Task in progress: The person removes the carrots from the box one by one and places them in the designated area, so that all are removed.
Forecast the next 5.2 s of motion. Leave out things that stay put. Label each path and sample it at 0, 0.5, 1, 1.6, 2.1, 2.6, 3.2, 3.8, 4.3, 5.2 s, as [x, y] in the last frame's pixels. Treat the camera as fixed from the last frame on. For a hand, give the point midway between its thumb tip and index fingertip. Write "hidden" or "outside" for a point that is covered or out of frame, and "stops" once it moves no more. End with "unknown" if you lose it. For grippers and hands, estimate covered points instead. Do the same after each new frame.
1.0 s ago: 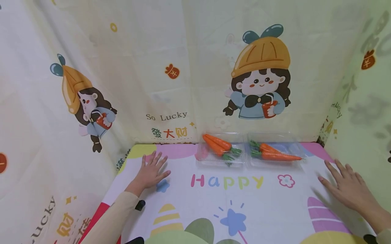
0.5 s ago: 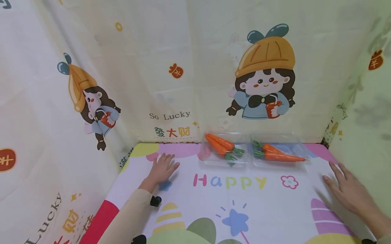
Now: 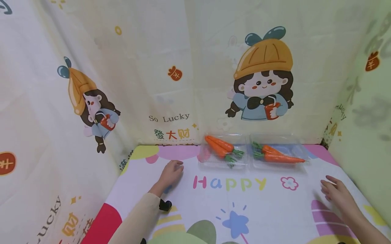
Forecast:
clear plastic clamshell box: [224, 152] [224, 152] [224, 152] [224, 152] [223, 152] [222, 156] [225, 163] [227, 171] [229, 176] [233, 180]
orange carrot with green top: [218, 149] [218, 149] [218, 149] [218, 149] [217, 150] [216, 155] [218, 163] [218, 170] [220, 174] [222, 179]
orange carrot with green top: [222, 144] [222, 144] [222, 144] [222, 144] [222, 145] [221, 150] [223, 157] [224, 163] [226, 168] [229, 173]
left hand: [182, 167] [193, 158] [198, 157] [200, 156] [199, 157] [197, 163] [198, 170] [199, 179] [201, 186] [201, 192]
right hand: [328, 178] [310, 180] [300, 181] [289, 182] [279, 188] [269, 187] [262, 181] [260, 188] [262, 195] [264, 201]

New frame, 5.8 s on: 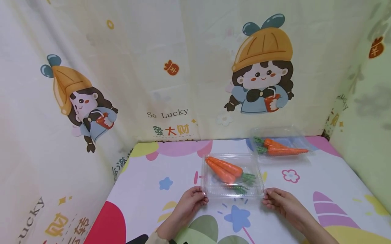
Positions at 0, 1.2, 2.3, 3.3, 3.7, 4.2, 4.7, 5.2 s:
clear plastic clamshell box: [232, 176] [233, 176] [238, 189] [242, 193] [242, 194] [246, 190] [242, 188] [239, 184]
orange carrot with green top: [222, 174] [223, 175] [232, 192] [238, 197] [238, 198] [245, 194] [245, 189] [245, 188]
orange carrot with green top: [229, 168] [229, 168] [228, 181] [230, 189] [231, 190] [235, 192] stops
left hand: [205, 195] [203, 160] [206, 199] [220, 162] [226, 163] [215, 170] [207, 175] [204, 183]
right hand: [265, 195] [266, 187] [277, 182] [273, 224] [269, 233] [281, 208] [277, 192] [275, 180]

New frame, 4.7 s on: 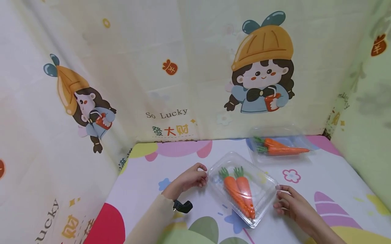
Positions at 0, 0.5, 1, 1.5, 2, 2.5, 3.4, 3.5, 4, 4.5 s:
clear plastic clamshell box: [243, 189] [240, 186] [238, 185] [238, 185] [238, 185] [237, 185] [237, 184] stops
left hand: [206, 176] [204, 184] [202, 192] [202, 197] [209, 208] [207, 211] [206, 201] [207, 201] [209, 205] [205, 188]
right hand: [278, 193] [275, 181] [270, 187] [273, 202] [272, 210] [272, 210] [272, 204] [273, 204] [274, 202] [270, 193]

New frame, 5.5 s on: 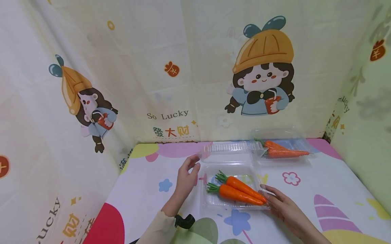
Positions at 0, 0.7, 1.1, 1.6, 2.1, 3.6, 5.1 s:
left hand: [199, 160] [199, 153] [201, 155] [201, 157] [200, 160] [200, 188] [201, 188]
right hand: [264, 191] [263, 191] [263, 191] [263, 191] [262, 191] [244, 188] [233, 186]

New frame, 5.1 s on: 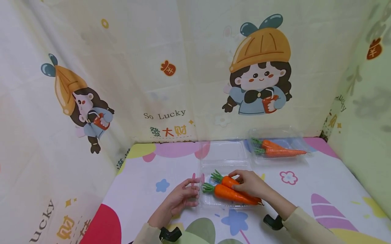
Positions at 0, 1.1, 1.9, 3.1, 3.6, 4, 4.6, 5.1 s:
orange carrot with green top: [236, 186] [244, 180] [268, 189] [280, 201] stops
right hand: [230, 186] [242, 171] [267, 178] [279, 186] [278, 177] [275, 174] [248, 193] [240, 200]

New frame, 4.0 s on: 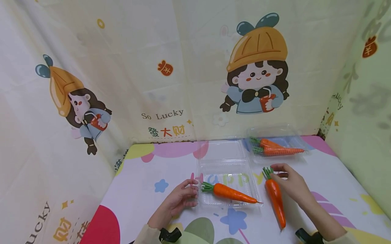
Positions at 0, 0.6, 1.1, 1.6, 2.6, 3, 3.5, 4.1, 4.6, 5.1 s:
orange carrot with green top: [230, 192] [230, 192] [230, 192] [229, 194] [228, 192] [229, 192] [228, 188] [233, 185] [241, 186] [257, 189]
right hand: [273, 173] [246, 192] [238, 199] [229, 199] [222, 195] [223, 194] [223, 186] [232, 176] [241, 177] [257, 179]

